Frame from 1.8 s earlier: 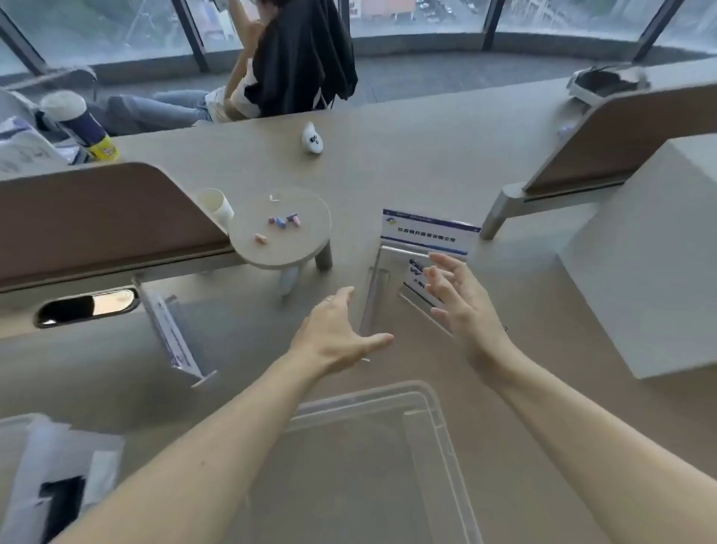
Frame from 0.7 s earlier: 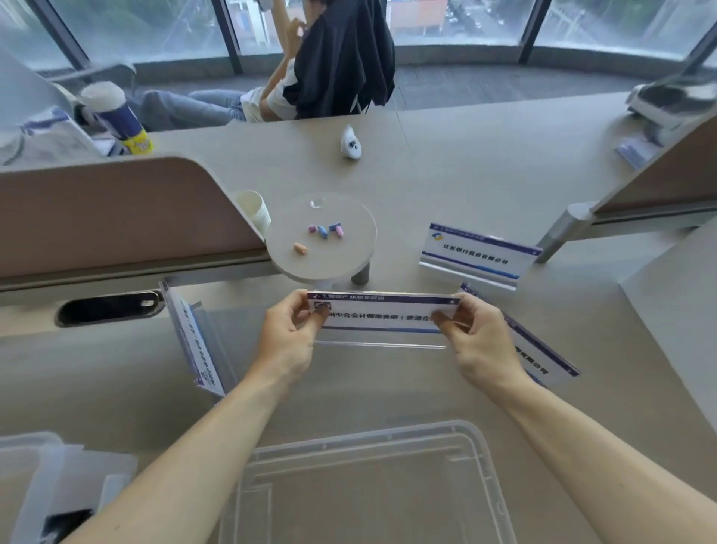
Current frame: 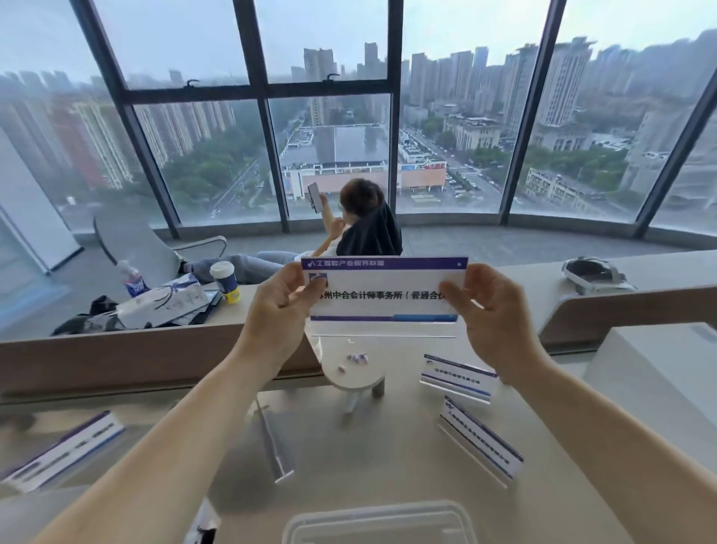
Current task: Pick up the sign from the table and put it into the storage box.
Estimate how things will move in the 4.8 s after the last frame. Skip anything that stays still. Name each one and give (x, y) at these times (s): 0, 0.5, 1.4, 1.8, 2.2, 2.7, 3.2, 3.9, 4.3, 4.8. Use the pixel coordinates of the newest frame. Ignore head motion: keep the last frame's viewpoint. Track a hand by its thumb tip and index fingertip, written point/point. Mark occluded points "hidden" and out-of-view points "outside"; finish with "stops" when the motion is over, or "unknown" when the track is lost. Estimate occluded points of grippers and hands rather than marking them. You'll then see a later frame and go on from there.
acrylic name sign (accounting firm): (384, 293) (171, 338) outside outside outside outside outside outside outside outside
left hand: (322, 281)/(332, 273) (88, 323)/(93, 322) outside outside outside outside outside outside outside (57, 345)/(75, 351)
right hand: (440, 284)/(444, 281) (251, 325)/(242, 317) outside outside/(4, 505) outside outside outside outside outside/(8, 512) (193, 386)/(208, 375)

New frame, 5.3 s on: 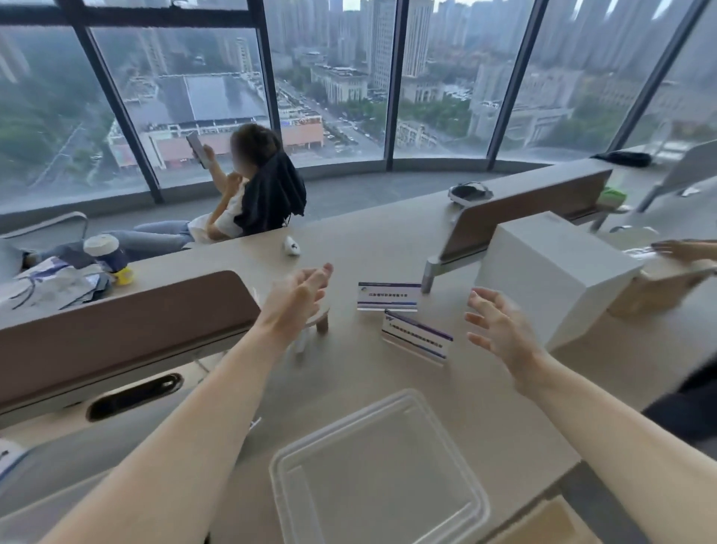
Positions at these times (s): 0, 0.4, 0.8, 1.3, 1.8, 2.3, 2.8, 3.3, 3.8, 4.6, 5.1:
acrylic name sign (Shanghai enterprise group): (416, 337) (416, 337) (416, 337) (416, 336) (414, 283) (370, 247) (169, 357) outside outside outside outside
left hand: (331, 267)/(333, 280) (370, 294)/(376, 288) (379, 318)/(379, 313) (387, 327)/(389, 326) (375, 281)/(381, 277) (307, 229)/(317, 230) (134, 337)/(96, 248) outside outside outside outside
right hand: (473, 296)/(469, 292) (491, 305)/(492, 302) (457, 341)/(464, 332) (445, 338)/(447, 337) (452, 275)/(448, 276) (429, 230)/(425, 235) (254, 295)/(244, 298) outside outside outside outside

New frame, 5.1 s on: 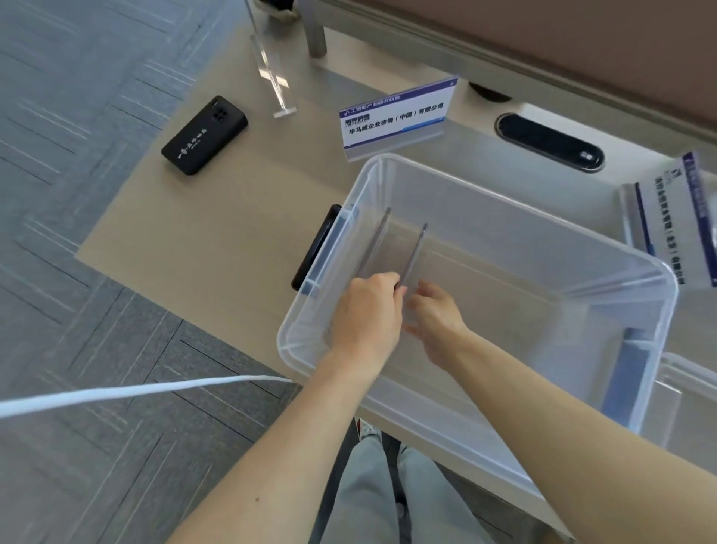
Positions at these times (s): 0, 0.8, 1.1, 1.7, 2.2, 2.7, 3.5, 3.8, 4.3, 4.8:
acrylic name sign (Shanghai enterprise group): (406, 275) (397, 271) (396, 271) (405, 297) stops
left hand: (401, 282)/(394, 303) (389, 276)/(386, 292) (390, 278)/(387, 294) (462, 203)/(433, 182) outside outside outside outside outside unknown
right hand: (407, 301)/(422, 281) (395, 298)/(410, 276) (397, 300)/(410, 276) (456, 253)/(480, 225) outside outside outside outside outside unknown

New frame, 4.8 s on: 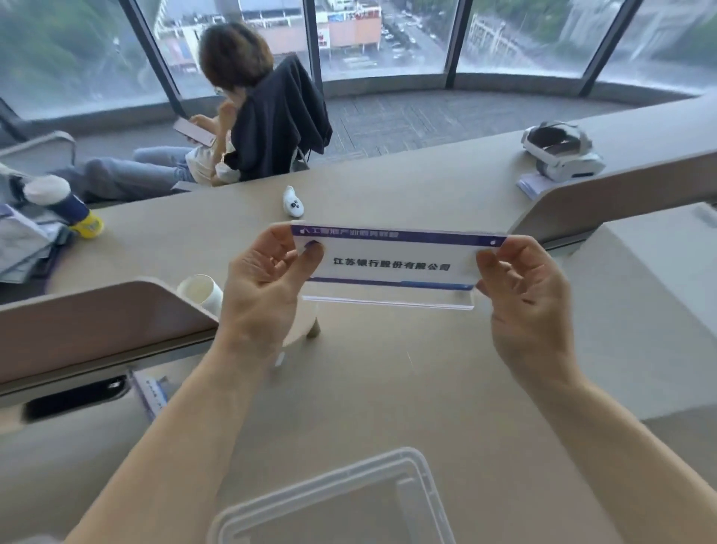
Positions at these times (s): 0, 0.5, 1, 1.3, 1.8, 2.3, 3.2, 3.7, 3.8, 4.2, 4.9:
acrylic name sign (Bank of Jiangsu): (394, 265) (203, 465) outside outside outside outside outside outside outside outside outside
left hand: (319, 249)/(321, 237) outside unknown
right hand: (483, 248)/(479, 254) (415, 466)/outside unknown

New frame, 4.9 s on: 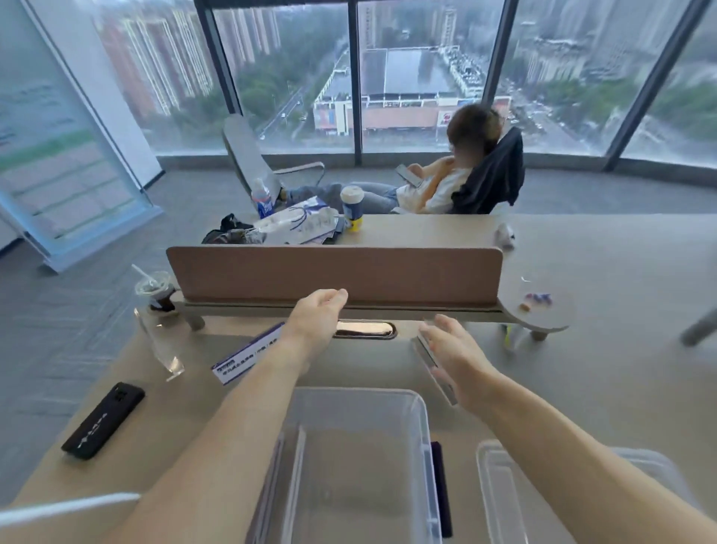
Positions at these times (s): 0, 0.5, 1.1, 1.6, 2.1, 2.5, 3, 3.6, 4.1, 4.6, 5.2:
acrylic name sign (Beijing capital management): (432, 368) (432, 368) (440, 361) (440, 367) (419, 312) (380, 326) (312, 394) (307, 467) (313, 494) (316, 479) (313, 472)
left hand: (344, 290)/(346, 296) (406, 303)/(409, 314) (436, 325)/(428, 330) (409, 349)/(413, 344) (370, 299)/(374, 290) (307, 315)/(313, 306) (289, 389)/(295, 389) (296, 445)/(290, 475) (306, 480)/(305, 500) (316, 476)/(316, 481) (313, 474)/(308, 463)
right hand: (418, 324)/(432, 315) (490, 354)/(506, 357) (455, 386)/(469, 379) (478, 377)/(475, 370) (465, 314)/(461, 314) (452, 308)/(454, 314) (371, 354)/(374, 331) (332, 465)/(339, 443) (334, 503)/(338, 472) (336, 500)/(340, 472) (328, 501)/(334, 472)

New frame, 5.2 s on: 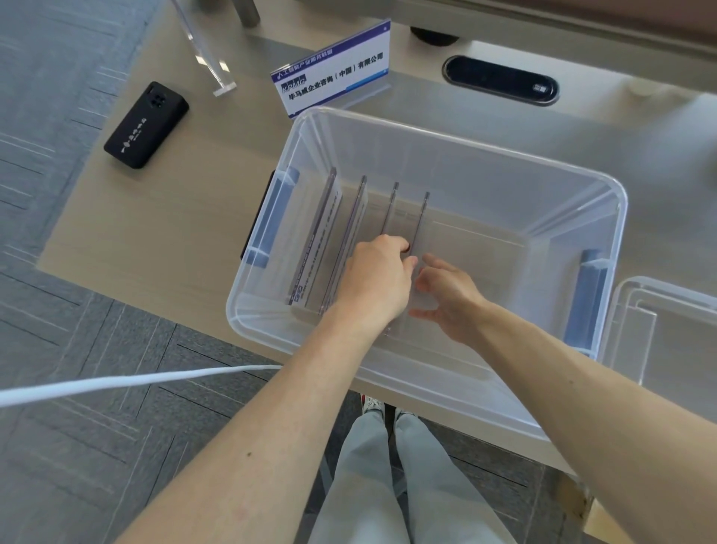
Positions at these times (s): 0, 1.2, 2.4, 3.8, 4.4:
acrylic name sign (KPMG consulting): (333, 70) (333, 70) (333, 70) outside hidden
left hand: (413, 251)/(403, 237) (411, 251)/(404, 248) outside outside unknown
right hand: (418, 284)/(425, 256) (417, 287)/(425, 254) outside outside unknown

